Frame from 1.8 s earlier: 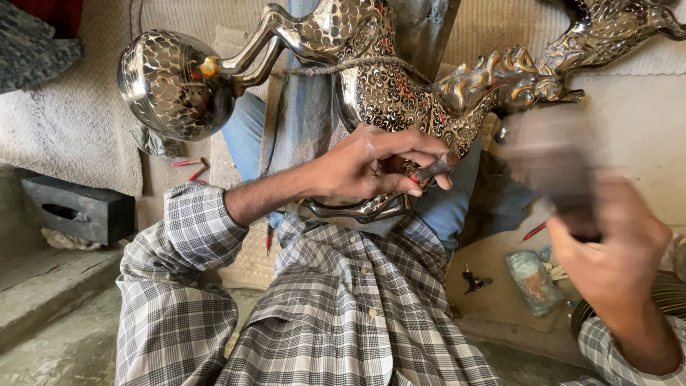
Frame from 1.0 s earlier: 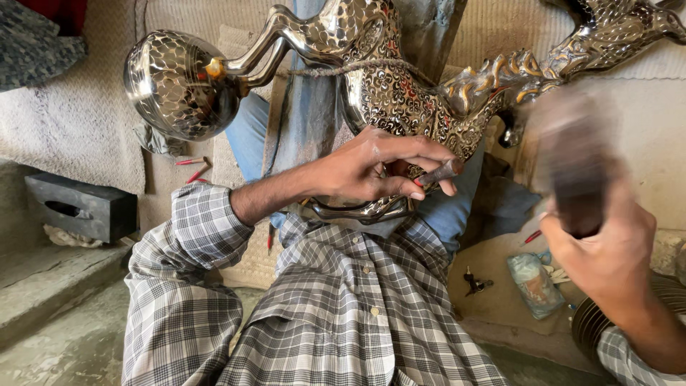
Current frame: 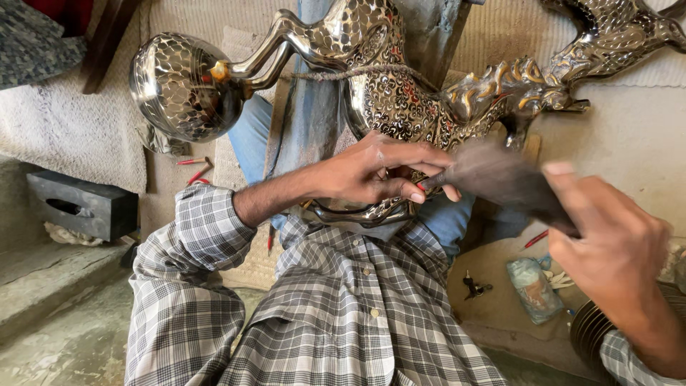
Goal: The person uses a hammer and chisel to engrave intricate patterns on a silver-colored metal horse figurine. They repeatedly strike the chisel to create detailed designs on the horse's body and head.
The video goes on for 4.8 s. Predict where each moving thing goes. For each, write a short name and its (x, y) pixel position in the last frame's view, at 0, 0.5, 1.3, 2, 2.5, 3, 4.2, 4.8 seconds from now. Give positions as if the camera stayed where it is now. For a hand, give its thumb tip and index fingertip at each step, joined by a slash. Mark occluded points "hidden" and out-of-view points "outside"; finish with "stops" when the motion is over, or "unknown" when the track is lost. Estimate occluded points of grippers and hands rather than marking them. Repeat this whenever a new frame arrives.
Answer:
dark wooden mallet: (514, 188) (553, 171) (478, 163) (484, 158) (496, 139) (477, 160) (471, 176) (598, 111)
small metal chisel: (433, 182) (446, 177) (391, 182) (394, 182) (396, 185) (398, 188) (390, 195) (389, 177)
left hand: (424, 197)/(458, 164) (426, 192)/(456, 160) (391, 198)/(398, 160) (393, 199)/(403, 162) (397, 204)/(404, 167) (398, 204)/(404, 171) (392, 203)/(402, 170) (394, 195)/(399, 153)
right hand: (555, 220)/(556, 166) (548, 207)/(569, 155) (532, 199)/(501, 136) (529, 189)/(531, 116) (516, 199)/(526, 112) (527, 205)/(510, 142) (536, 205)/(492, 146) (535, 181)/(564, 160)

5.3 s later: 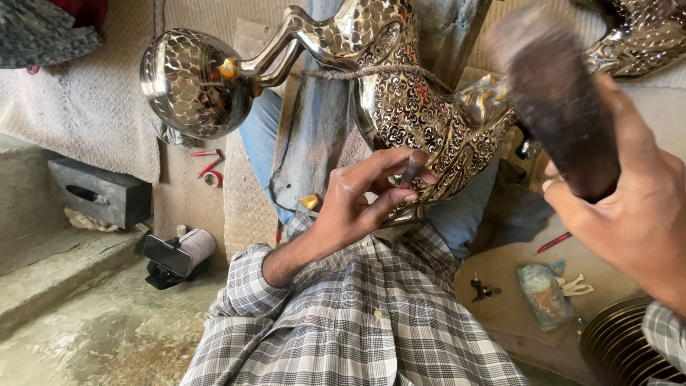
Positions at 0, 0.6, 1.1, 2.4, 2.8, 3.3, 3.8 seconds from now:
dark wooden mallet: (560, 107) (567, 182) (573, 257) (592, 238) (608, 242) (535, 236) (643, 231)
small metal chisel: (411, 170) (399, 167) (443, 207) (444, 224) (444, 225) (441, 223) (437, 207)
left hand: (408, 190)/(421, 150) (399, 187)/(411, 148) (415, 221)/(458, 188) (416, 236)/(465, 217) (414, 236)/(464, 213) (413, 234)/(460, 212) (417, 231)/(455, 197)
right hand: (544, 186)/(548, 98) (494, 203)/(526, 192) (488, 256)/(542, 239) (530, 261)/(573, 242) (536, 266)/(593, 234) (565, 268)/(579, 240) (583, 252)/(666, 234)

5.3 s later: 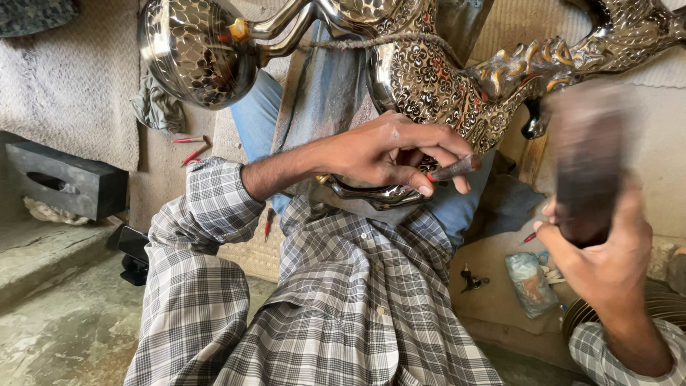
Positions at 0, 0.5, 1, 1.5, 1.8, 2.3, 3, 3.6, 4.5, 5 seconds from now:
dark wooden mallet: (590, 166) (522, 176) (600, 165) (538, 181) (537, 176) (550, 221) (556, 243) (568, 237) (564, 240) (566, 234)
small metal chisel: (452, 169) (448, 174) (453, 176) (450, 177) (456, 173) (495, 182) (488, 198) (487, 199) (490, 199) (504, 192)
left hand: (430, 195)/(471, 156) (431, 197)/(472, 159) (433, 201)/(474, 165) (430, 201)/(465, 172) (436, 192)/(470, 157) (464, 197)/(527, 165) (456, 206)/(519, 193) (451, 204)/(512, 195) (459, 207)/(520, 191) (470, 206)/(533, 185)
right hand: (545, 220)/(588, 172) (566, 216)/(566, 164) (557, 210)/(591, 157) (575, 221)/(587, 168) (559, 218)/(592, 180) (471, 224)/(523, 215) (559, 280)/(636, 286) (569, 271)/(626, 243) (581, 277)/(616, 253) (542, 253)/(604, 244)

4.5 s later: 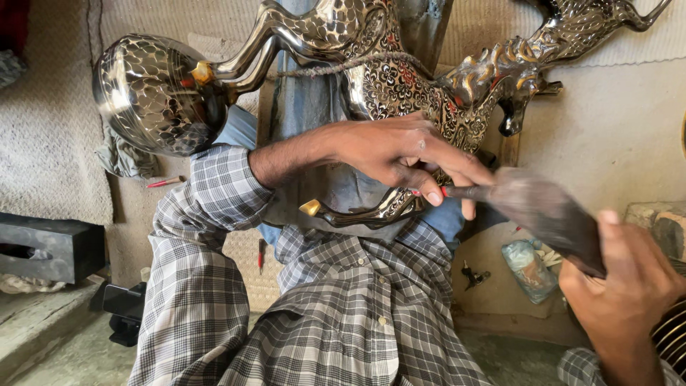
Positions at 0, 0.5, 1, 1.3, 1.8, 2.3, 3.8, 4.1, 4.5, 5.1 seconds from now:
dark wooden mallet: (549, 218) (550, 211) (616, 288) (550, 232) (571, 236) (564, 233) (544, 224) (527, 205) (594, 194) (561, 181)
small metal chisel: (466, 193) (478, 183) (474, 199) (477, 202) (474, 203) (470, 202) (480, 160) (464, 153) (463, 164) (468, 169)
left hand: (440, 205)/(492, 181) (449, 203)/(503, 173) (439, 207)/(502, 197) (440, 209)/(502, 202) (439, 207)/(499, 201) (434, 205)/(496, 199) (461, 180)/(504, 163) (455, 175)/(495, 133) (444, 182)/(487, 148) (440, 183)/(485, 152)
right hand: (572, 250)/(598, 222) (533, 233)/(586, 215) (547, 256)/(632, 267) (540, 251)/(602, 240) (549, 251)/(622, 235) (550, 253)/(598, 230) (500, 229)/(546, 216) (459, 207)/(499, 194) (528, 218)/(596, 205) (540, 212)/(612, 168)

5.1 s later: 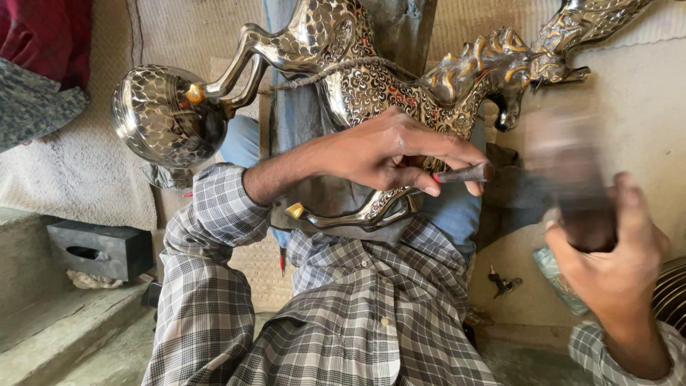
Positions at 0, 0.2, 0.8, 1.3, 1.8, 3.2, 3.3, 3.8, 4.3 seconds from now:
dark wooden mallet: (573, 184) (561, 184) (549, 186) (617, 188) (653, 177) hidden hidden hidden hidden
small metal chisel: (466, 175) (462, 176) (459, 180) (463, 181) (472, 166) (249, 214) hidden hidden hidden
left hand: (439, 190)/(482, 158) (435, 186)/(475, 162) (424, 179)/(474, 166) (419, 174)/(473, 166) (447, 182)/(485, 152) (256, 202)/(259, 198) (279, 203)/(283, 201) (286, 190)/(295, 186) (288, 188)/(300, 183)
right hand: (555, 217)/(627, 170) (554, 214)/(618, 172) (559, 218)/(603, 169) (573, 212)/(622, 174) (592, 202)/(643, 176) (480, 189)/(515, 165) (480, 185)/(513, 162) (481, 188)/(504, 168) (483, 190)/(505, 170)

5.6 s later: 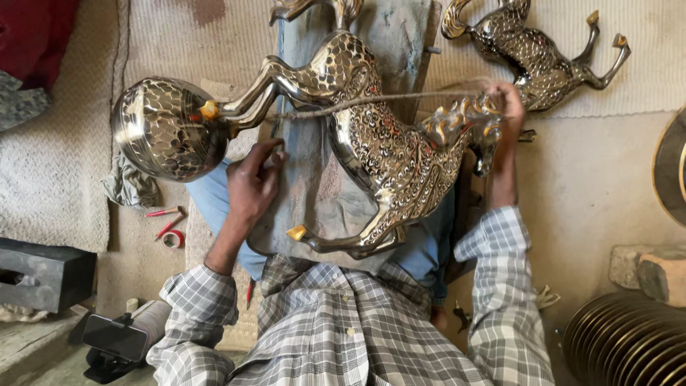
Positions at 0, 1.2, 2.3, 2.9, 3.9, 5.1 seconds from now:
large engraved metal horse figurine on a ball: (373, 139) (373, 139) (383, 128) (430, 87) (372, 85) (335, 46)
thin grey rope: (386, 98) (379, 179) (253, 210) stops
left hand: (279, 157)/(280, 145) (255, 203)/(257, 200) (162, 66)/(174, 66) (271, 239)/(310, 239) (299, 203)/(302, 200) (219, 75)/(225, 98)
right hand: (495, 100)/(488, 95) (466, 291)/(447, 268) (484, 148)/(456, 132) (468, 15)/(478, 21) (428, 225)/(419, 184) outside/(450, 10)

